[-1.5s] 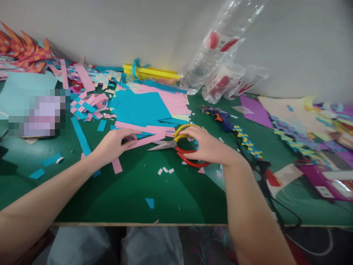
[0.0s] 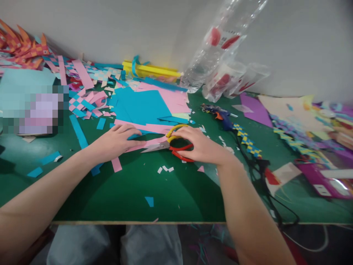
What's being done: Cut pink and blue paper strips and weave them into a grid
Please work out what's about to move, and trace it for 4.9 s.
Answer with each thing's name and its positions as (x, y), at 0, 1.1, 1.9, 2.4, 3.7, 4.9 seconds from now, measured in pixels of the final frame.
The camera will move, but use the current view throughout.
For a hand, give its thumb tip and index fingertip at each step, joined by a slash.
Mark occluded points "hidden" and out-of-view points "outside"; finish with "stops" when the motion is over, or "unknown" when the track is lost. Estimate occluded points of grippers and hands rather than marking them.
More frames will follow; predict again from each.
red and yellow scissors: (170, 144) (160, 145) (185, 126) (176, 144) (161, 149) (174, 149)
pink paper strip: (142, 145) (139, 147) (143, 144) (142, 137) (143, 144) (149, 142)
left hand: (133, 145)/(144, 144) (134, 145)/(144, 144) (138, 144)/(140, 137) (130, 142)/(132, 137) (136, 145)/(136, 144) (142, 145)/(146, 142)
right hand: (176, 151)/(168, 140) (166, 155)/(159, 144) (184, 138)/(188, 121) (183, 154)/(177, 140) (169, 159)/(162, 147) (181, 157)/(176, 146)

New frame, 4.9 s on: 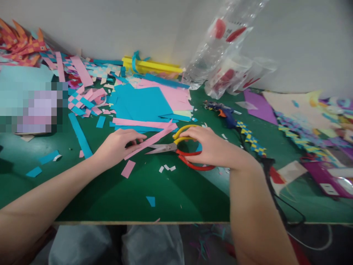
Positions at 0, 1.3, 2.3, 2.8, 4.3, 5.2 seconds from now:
red and yellow scissors: (176, 147) (164, 147) (174, 141) (192, 119) (198, 121) (198, 121)
pink paper strip: (150, 141) (145, 144) (135, 148) (153, 144) (128, 120) (100, 124)
pink paper strip: hidden hidden hidden (162, 145) (144, 144) (141, 146)
left hand: (143, 143)/(146, 141) (134, 146)/(146, 144) (136, 143)/(145, 134) (136, 151)/(136, 148) (110, 108)/(107, 111) (112, 111)/(110, 112)
right hand: (183, 156)/(177, 144) (173, 155)/(163, 144) (178, 149)/(172, 135) (193, 126)/(202, 113) (160, 145)/(152, 134) (144, 123)/(146, 110)

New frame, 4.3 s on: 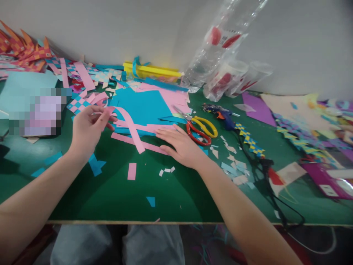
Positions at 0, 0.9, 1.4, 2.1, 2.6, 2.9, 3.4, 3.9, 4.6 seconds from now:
pink paper strip: (129, 122) (102, 126) (140, 126) (136, 133) (141, 134) (140, 134) (143, 133) (143, 134) (155, 115)
left hand: (112, 111)/(109, 114) (114, 115)/(112, 115) (135, 132)/(134, 136) (138, 136)/(140, 137) (135, 137)/(135, 137) (132, 134)/(133, 134) (129, 130)/(131, 132) (126, 129)/(129, 129) (129, 134)/(130, 133)
right hand: (159, 147)/(152, 136) (144, 125)/(146, 113) (132, 131)/(129, 112) (149, 128)/(138, 112) (144, 136)/(144, 131) (147, 136)/(149, 132) (152, 134)/(154, 131) (154, 130)/(155, 131) (167, 120)/(167, 111)

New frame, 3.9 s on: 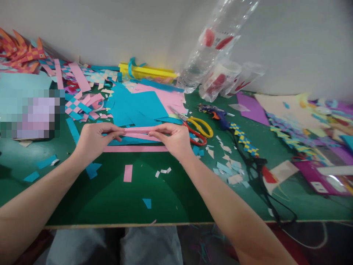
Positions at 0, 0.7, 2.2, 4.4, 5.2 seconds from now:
pink paper strip: (138, 135) (150, 117) stops
pink paper strip: (140, 129) (140, 129) (137, 136) (138, 131) (150, 115)
pink paper strip: (118, 133) (118, 133) (118, 133) hidden (137, 133)
left hand: (121, 131)/(125, 131) (125, 135)/(126, 135) (136, 142)/(136, 143) (126, 129)/(128, 130) (122, 135)/(123, 135)
right hand: (149, 132)/(150, 132) (162, 122)/(162, 113) (150, 140)/(144, 117) (151, 130)/(151, 130) (150, 133)/(149, 128)

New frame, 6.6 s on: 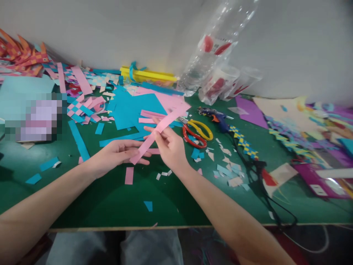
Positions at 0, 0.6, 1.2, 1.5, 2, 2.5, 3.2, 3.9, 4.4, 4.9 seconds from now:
pink paper strip: (157, 130) (141, 142) (140, 140) (140, 139) (140, 137) (141, 135) (150, 123) stops
blue paper strip: (128, 138) hidden hidden hidden hidden hidden (138, 136) (135, 129) (137, 150) (138, 139)
left hand: (144, 151)/(151, 147) (139, 146)/(140, 147) (136, 142)/(135, 144) (134, 141)/(135, 141) (131, 137)/(134, 139) (128, 137)/(133, 137) (126, 141)/(127, 138) (128, 134)/(126, 134) (136, 137)/(142, 142) (137, 146)/(136, 144)
right hand: (154, 133)/(146, 120) (154, 141)/(145, 121) (143, 142)/(145, 137) (143, 143)/(146, 136) (147, 138)/(149, 136) (150, 136)/(150, 134) (159, 127)/(158, 122) (168, 139)/(159, 111) (152, 140)/(137, 133) (151, 143)/(143, 124)

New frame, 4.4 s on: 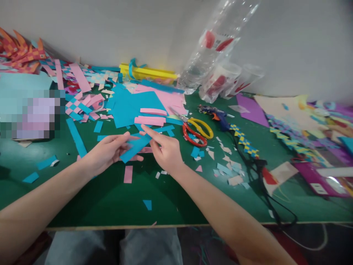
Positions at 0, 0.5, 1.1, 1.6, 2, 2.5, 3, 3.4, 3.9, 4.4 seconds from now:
blue paper strip: (136, 148) (137, 137) (138, 137) (136, 136) (138, 136) (148, 117) (155, 114) (159, 113) stops
blue paper strip: (104, 138) (104, 138) (104, 138) (104, 138) (104, 138) (104, 138) (137, 136) (139, 125) (145, 138) (136, 148)
left hand: (135, 135)/(142, 140) (136, 145)/(136, 142) (131, 139)/(131, 140) (129, 138)/(132, 138) (129, 137)/(130, 137) (119, 131)/(120, 116) (124, 140)/(122, 139) (125, 135)/(124, 133) (140, 144)/(139, 145) (144, 150)/(145, 152)
right hand: (151, 138)/(137, 131) (151, 141)/(142, 122) (143, 140)/(143, 133) (143, 140)/(143, 137) (144, 139)/(147, 139) (158, 123)/(158, 122) (165, 121)/(168, 112) (173, 116)/(175, 107) (138, 140)/(134, 140) (151, 141)/(141, 129)

